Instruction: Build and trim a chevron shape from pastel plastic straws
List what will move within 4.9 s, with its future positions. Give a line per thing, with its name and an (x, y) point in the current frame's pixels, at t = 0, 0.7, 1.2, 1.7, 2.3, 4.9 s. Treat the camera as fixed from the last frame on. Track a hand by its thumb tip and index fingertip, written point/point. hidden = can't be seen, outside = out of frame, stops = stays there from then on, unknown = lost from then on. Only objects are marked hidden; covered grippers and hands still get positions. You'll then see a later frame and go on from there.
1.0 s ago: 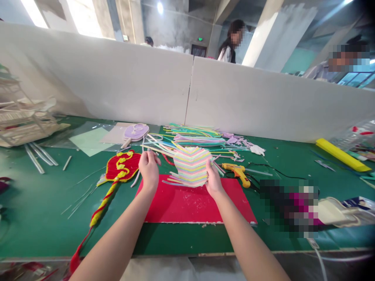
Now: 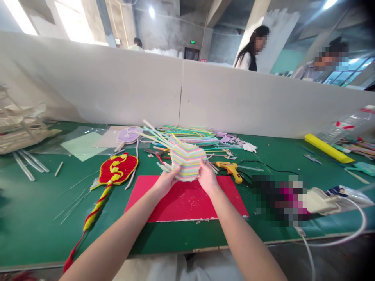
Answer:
pastel striped chevron piece: (187, 161) (159, 146) (167, 148) (179, 162) (152, 146) (186, 138)
red-handled scissors: (157, 155) (157, 155) hidden hidden hidden (202, 145)
yellow hot glue gun: (231, 169) (228, 167) (232, 161) stops
left hand: (182, 167)/(184, 163) (157, 154)/(156, 146) (166, 156)/(165, 149) (172, 160)/(172, 153) (149, 151)/(146, 144) (181, 139)/(177, 134)
right hand: (200, 158)/(196, 156) (234, 176)/(236, 178) (234, 163)/(235, 164) unknown

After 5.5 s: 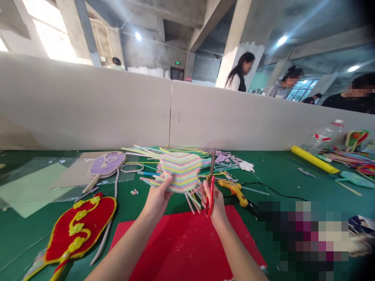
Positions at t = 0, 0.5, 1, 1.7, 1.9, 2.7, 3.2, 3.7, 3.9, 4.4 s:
pastel striped chevron piece: (181, 171) (170, 160) (174, 163) (178, 167) (178, 168) (177, 165) (177, 165) (176, 167) (176, 167) (173, 163)
red-handled scissors: (210, 186) (193, 200) stops
left hand: (175, 176)/(173, 167) (167, 169)/(162, 157) (173, 172)/(167, 161) (179, 176)/(173, 165) (179, 177)/(172, 165) (175, 173)/(170, 161) (176, 173)/(172, 163) (177, 176)/(172, 165) (179, 177)/(173, 166) (171, 171)/(168, 160)
right hand: (204, 182)/(203, 188) (190, 199)/(183, 209) (193, 200)/(186, 211) (197, 199)/(187, 212) (198, 199)/(187, 213) (196, 199)/(186, 212) (196, 200)/(186, 212) (196, 199)/(187, 214) (196, 199)/(188, 214) (194, 200)/(186, 212)

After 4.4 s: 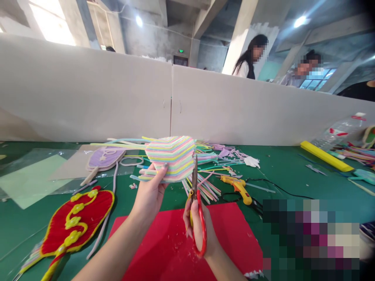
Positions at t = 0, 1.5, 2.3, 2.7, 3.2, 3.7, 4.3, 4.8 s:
pastel striped chevron piece: (172, 158) (177, 161) stops
left hand: (169, 166)/(166, 154) (173, 167)/(173, 157) (154, 160)/(165, 157) (169, 168)/(166, 154) (172, 168)/(170, 154) stops

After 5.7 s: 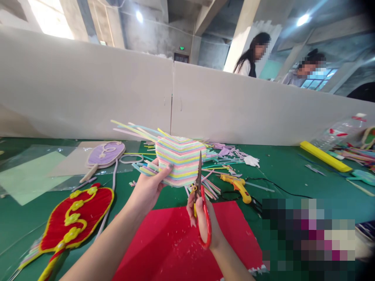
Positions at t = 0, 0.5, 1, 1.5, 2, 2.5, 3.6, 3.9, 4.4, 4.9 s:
pastel striped chevron piece: (180, 160) (181, 161) (180, 160) (184, 162) (186, 164) (186, 163) (178, 174) (169, 167) (175, 170) (180, 172)
red-handled scissors: (198, 191) (199, 191) (201, 191) (204, 190) (205, 190) (206, 188) (208, 187) (200, 191) (201, 192) (203, 191)
left hand: (173, 165)/(173, 152) (175, 166)/(173, 152) (174, 166)/(172, 152) (181, 170)/(176, 157) (183, 172)/(179, 159) (166, 164)/(175, 161) (169, 172)/(172, 172) (161, 164)/(163, 162) (167, 168)/(168, 163) (172, 171)/(171, 168)

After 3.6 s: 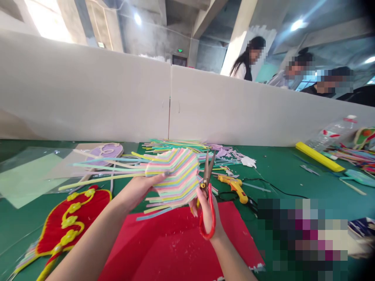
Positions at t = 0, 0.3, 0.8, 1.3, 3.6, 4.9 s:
pastel striped chevron piece: (176, 176) (167, 169) (172, 172) (177, 173) (178, 175) (182, 176)
red-handled scissors: (205, 187) (197, 191) (198, 193) (200, 192) hidden (204, 195)
left hand: (167, 173)/(169, 174) (159, 165)/(161, 164) (165, 170)/(165, 165) (169, 172)/(169, 170) (170, 174)/(171, 172) (172, 176)/(175, 170)
right hand: (196, 188)/(195, 201) (190, 193)/(190, 202) (190, 195)/(189, 206) (192, 196)/(191, 210) unknown

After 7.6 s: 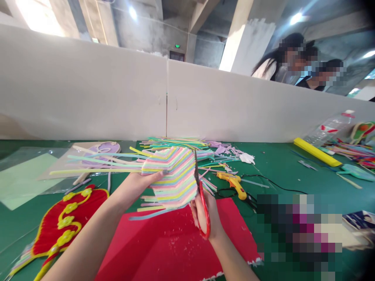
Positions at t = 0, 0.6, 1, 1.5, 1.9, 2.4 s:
pastel striped chevron piece: (173, 176) (169, 176) (170, 179) (165, 179) (161, 176) (162, 178)
left hand: (164, 174)/(166, 170) (163, 170)/(163, 164) (162, 173)/(163, 166) (159, 172)/(159, 165) (155, 170)/(156, 163) (157, 174)/(158, 167)

